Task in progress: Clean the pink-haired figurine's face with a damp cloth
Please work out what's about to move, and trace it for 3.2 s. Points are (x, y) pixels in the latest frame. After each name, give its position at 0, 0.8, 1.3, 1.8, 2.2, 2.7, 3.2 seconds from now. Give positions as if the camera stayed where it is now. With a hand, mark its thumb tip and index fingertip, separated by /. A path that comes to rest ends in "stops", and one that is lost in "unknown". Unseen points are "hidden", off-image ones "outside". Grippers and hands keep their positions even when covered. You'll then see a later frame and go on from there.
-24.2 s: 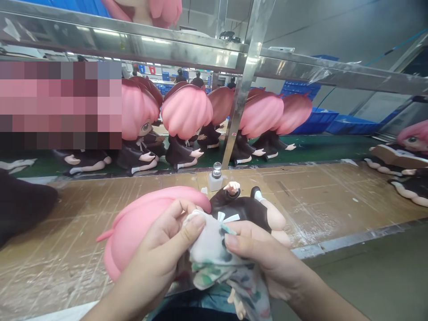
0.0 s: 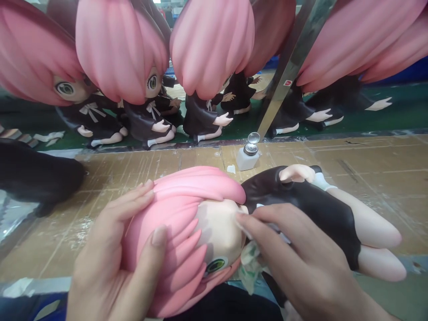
pink-haired figurine in black dress: (235, 223) (239, 220) (241, 218) (238, 215) (229, 207) (232, 206) (225, 201)
white cloth with green spots: (251, 263) (359, 291) (239, 256) (235, 248) (210, 217) (224, 221) (206, 213)
right hand: (257, 238)/(238, 220) (337, 237)/(327, 228) (245, 250)/(221, 240) (248, 246)/(236, 251) (230, 238)/(217, 243) (229, 234)/(215, 233) (227, 237)/(216, 252)

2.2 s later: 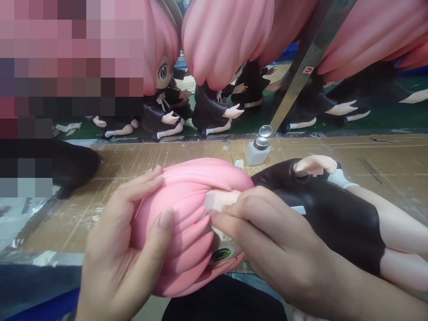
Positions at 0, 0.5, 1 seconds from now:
white cloth with green spots: (217, 205) (231, 211) (213, 201)
right hand: (237, 227)/(224, 231) (236, 223)/(221, 222) (234, 224)/(222, 239)

